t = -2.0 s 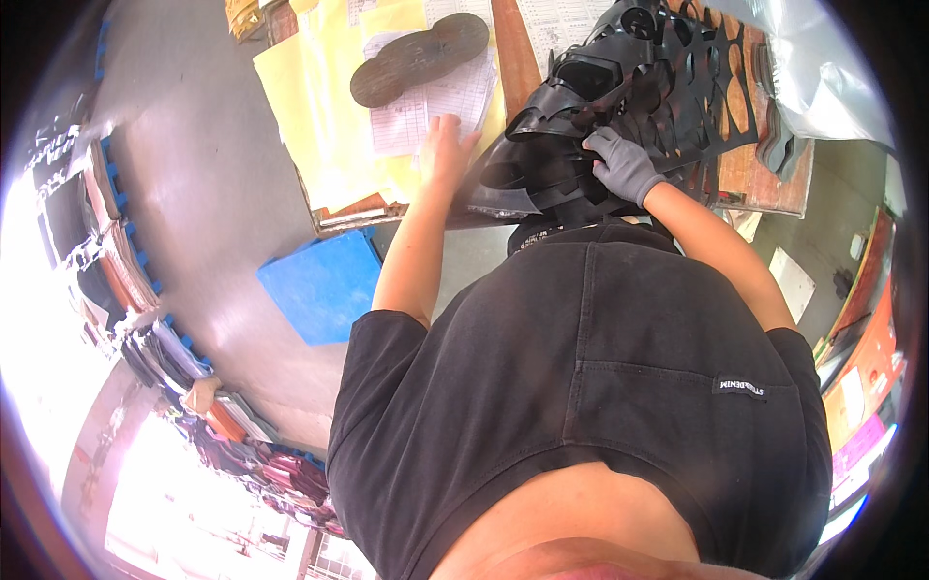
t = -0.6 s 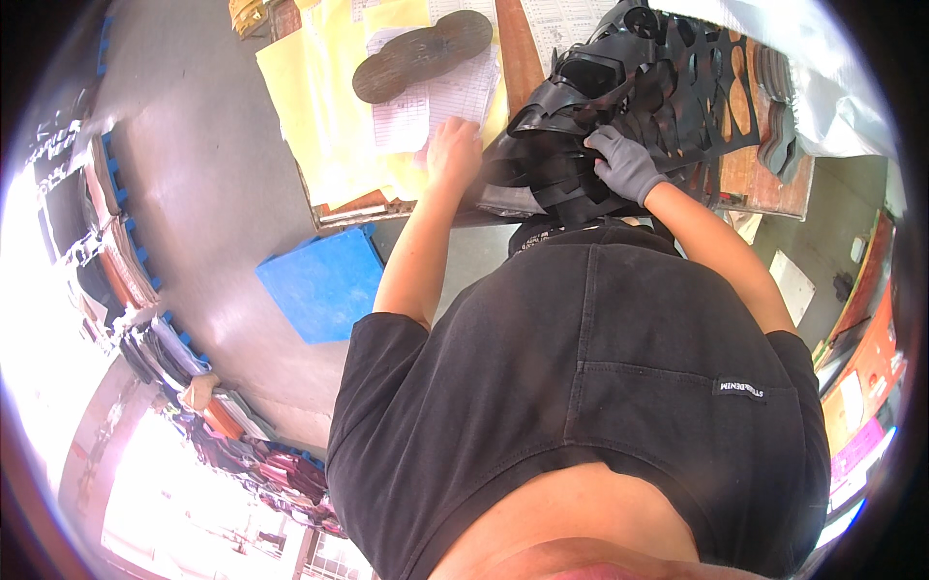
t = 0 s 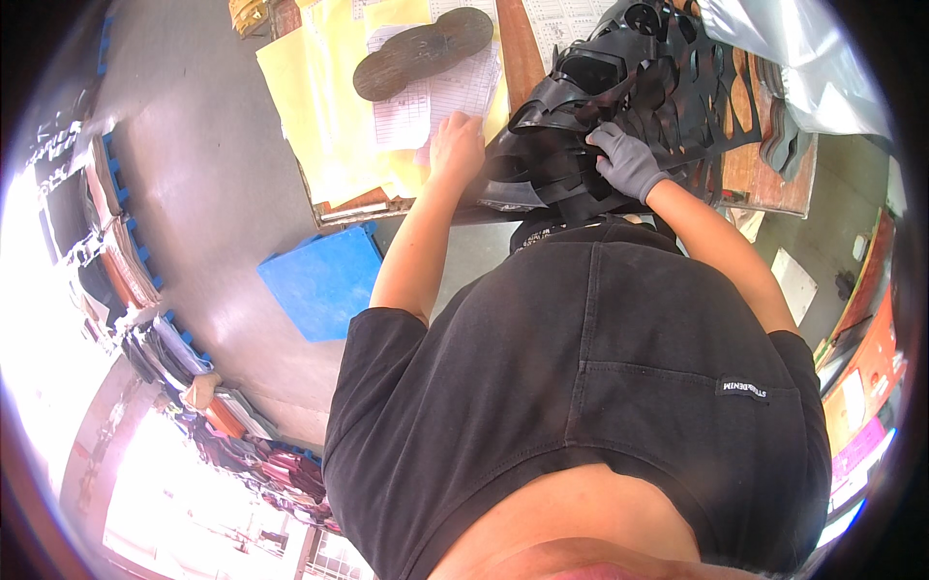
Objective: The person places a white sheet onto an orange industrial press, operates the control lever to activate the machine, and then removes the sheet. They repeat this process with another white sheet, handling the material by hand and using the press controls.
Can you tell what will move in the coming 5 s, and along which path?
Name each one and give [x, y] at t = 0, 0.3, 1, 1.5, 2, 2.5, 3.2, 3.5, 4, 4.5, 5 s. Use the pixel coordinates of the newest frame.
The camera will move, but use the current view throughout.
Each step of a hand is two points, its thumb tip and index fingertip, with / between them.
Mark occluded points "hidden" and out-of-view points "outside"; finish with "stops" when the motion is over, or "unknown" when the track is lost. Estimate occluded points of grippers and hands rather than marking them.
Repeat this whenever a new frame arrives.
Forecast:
stack of dark brown insoles: [422, 54] [422, 54] [422, 54] [422, 54] [422, 54] [422, 54] [422, 54] [422, 54] [432, 50] [411, 1] [408, 18]
white paper slip: [402, 117] [402, 117] [402, 117] [402, 112] [422, 112] [422, 115] [418, 114] [418, 113] [416, 99] stops
left hand: [480, 137]/[478, 127] [481, 137]/[479, 125] [439, 139]/[425, 116] [420, 134]/[419, 130] [453, 140]/[451, 135] [458, 149]/[453, 140] [451, 140]/[448, 135] [455, 142]/[451, 134] [415, 99]/[385, 53] [384, 46]/outside [385, 68]/[353, 28]

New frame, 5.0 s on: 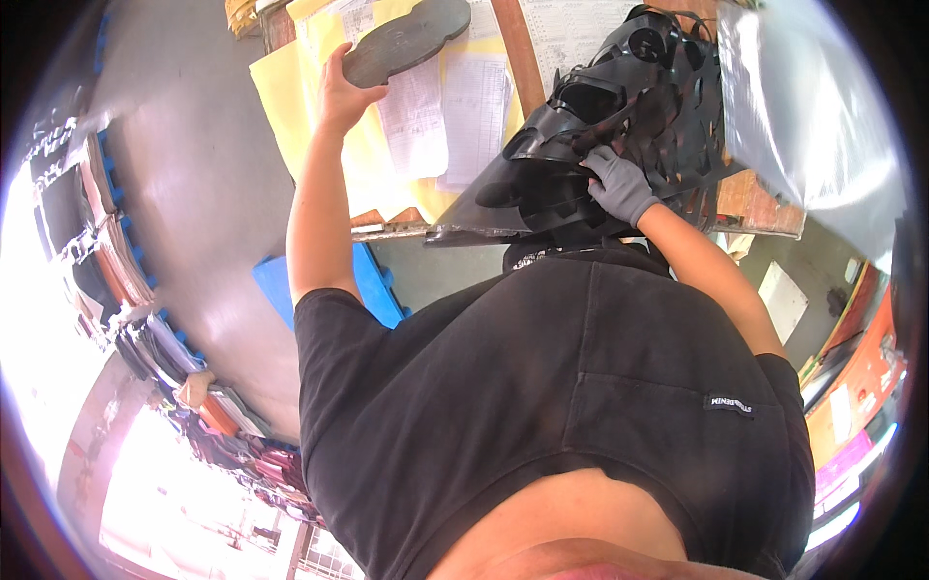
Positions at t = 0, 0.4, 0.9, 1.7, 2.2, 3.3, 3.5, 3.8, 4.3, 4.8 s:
stack of dark brown insoles: [406, 41] [403, 53] [398, 62] stops
black sheet with cut-out holes: [610, 126] [602, 128] [602, 133] [599, 138] [592, 137] [585, 147] [578, 151] [583, 148] [577, 146] [596, 137]
left hand: [382, 87]/[349, 43] [385, 98]/[350, 68] [421, 170]/[410, 151] [445, 153]/[435, 127] [450, 162]/[439, 139] [456, 177]/[455, 164] [455, 183]/[450, 170] [468, 193]/[454, 172] [455, 169]/[443, 162] [443, 128]/[417, 117]
right hand: [593, 181]/[586, 162] [592, 178]/[585, 159] [594, 178]/[586, 158] [593, 177]/[586, 155] [586, 174]/[579, 152] [588, 178]/[580, 153] [609, 174]/[606, 145] [620, 178]/[623, 152] [618, 195]/[621, 174] [648, 190]/[655, 171]

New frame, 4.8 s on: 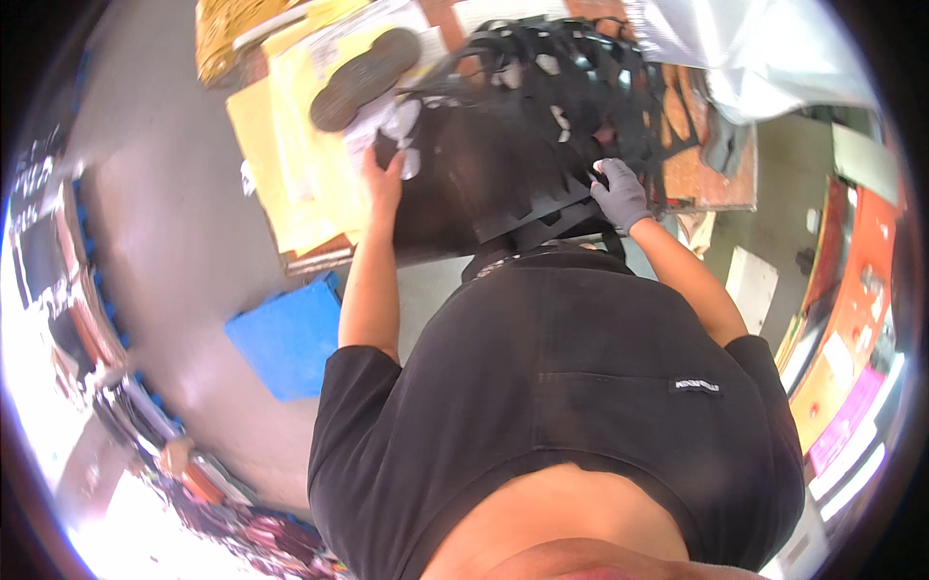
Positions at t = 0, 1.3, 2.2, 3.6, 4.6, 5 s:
black sheet with cut-out holes: [537, 130] [528, 106] [522, 111] stops
sole-shaped cutting die: hidden [753, 165] [736, 133] [788, 448] [761, 460] [760, 445]
left hand: [401, 152]/[377, 144] [625, 228]/[634, 207] [708, 153]/[707, 122] [791, 412]/[782, 422] [761, 433]/[756, 435] [760, 416]/[749, 421]
right hand: [597, 185]/[600, 166] [653, 317]/[656, 311] [679, 316]/[674, 317] [730, 436]/[730, 431] [769, 440]/[767, 433] [786, 417]/[782, 409]

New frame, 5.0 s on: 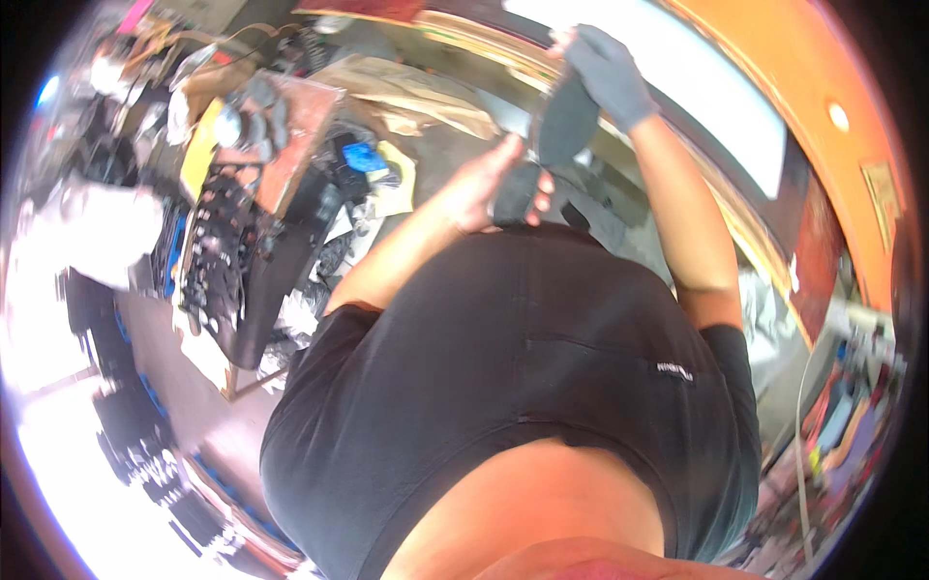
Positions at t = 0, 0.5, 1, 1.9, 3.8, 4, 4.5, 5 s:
sole-shaped cutting die: [549, 145] [330, 109] [255, 159] [260, 163] [262, 155] [258, 153] [263, 144] [290, 135]
left hand: [508, 132]/[543, 159] [344, 123]/[364, 121] [284, 160]/[297, 155] [279, 186]/[303, 182] [285, 177]/[304, 184] [280, 176]/[302, 185] [283, 169]/[305, 181] [304, 162]/[325, 171]
right hand: [560, 42]/[568, 52] [306, 199]/[290, 165] [252, 94]/[252, 72] [272, 57]/[278, 45] [304, 55]/[307, 36] [285, 74]/[290, 53] [303, 84]/[306, 46] [328, 87]/[338, 74]

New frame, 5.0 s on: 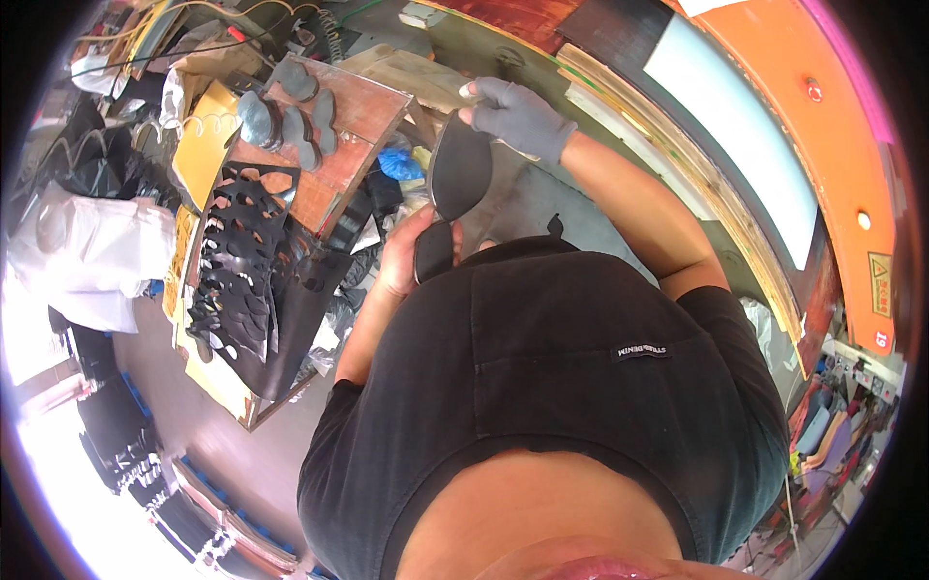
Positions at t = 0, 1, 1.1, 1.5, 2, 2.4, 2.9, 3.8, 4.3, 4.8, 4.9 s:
sole-shaped cutting die: [453, 188] [778, 141] [783, 146] [788, 148] [789, 152] [786, 144] [791, 142] [760, 122] [770, 113] stops
left hand: [426, 208]/[453, 222] [739, 133]/[745, 117] [748, 137]/[754, 123] [752, 152]/[759, 133] [743, 161]/[756, 148] [751, 152]/[758, 134] [726, 181]/[725, 170] [720, 191]/[710, 182] [709, 206]/[717, 187] [724, 171]/[725, 154] [725, 163]/[726, 146]
right hand: [466, 116]/[466, 96] [756, 260]/[752, 250] [764, 273]/[760, 263] [771, 291]/[771, 284] [778, 224]/[787, 217] [812, 172]/[809, 163] [805, 95]/[797, 97] [739, 136]/[754, 131] [752, 170]/[763, 167] [741, 206]/[756, 195] [740, 203]/[757, 191]

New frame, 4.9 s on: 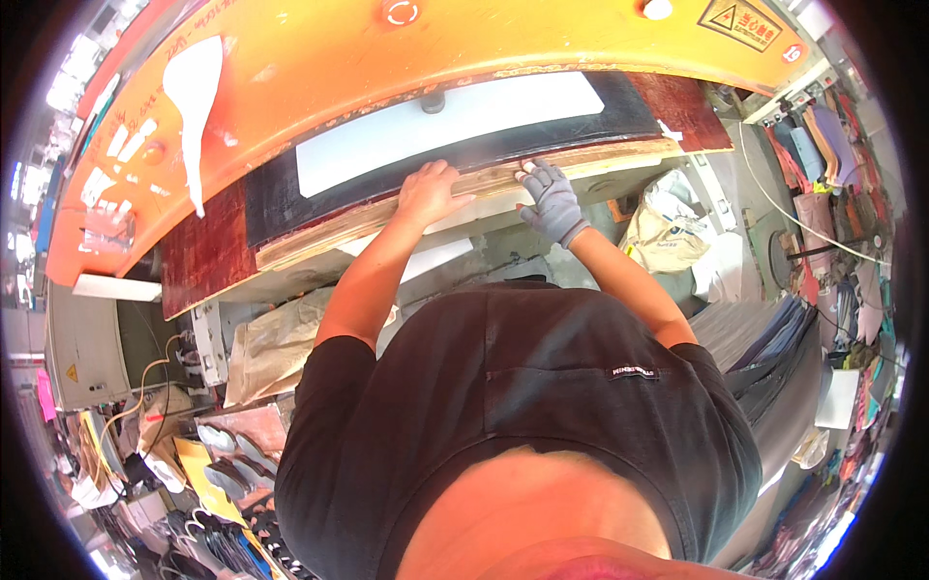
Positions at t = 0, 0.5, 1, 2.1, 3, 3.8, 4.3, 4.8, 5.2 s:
sliding press tray with white cutting board: [447, 123] [442, 116] [450, 107] [464, 102] stops
left hand: [469, 198]/[454, 181] [461, 179]/[445, 162] [454, 203]/[441, 174] [561, 244]/[556, 237] [835, 464]/[852, 459] [836, 426]/[856, 449] [868, 366]/[878, 381] [871, 338]/[881, 355] [863, 323]/[873, 354]
right hand: [523, 206]/[522, 175] [549, 252]/[555, 232] [586, 282]/[592, 267] [721, 241]/[716, 244] [683, 218]/[677, 212] [684, 245]/[682, 233] [694, 241]/[692, 229] [691, 248]/[692, 242] [693, 250]/[693, 246]

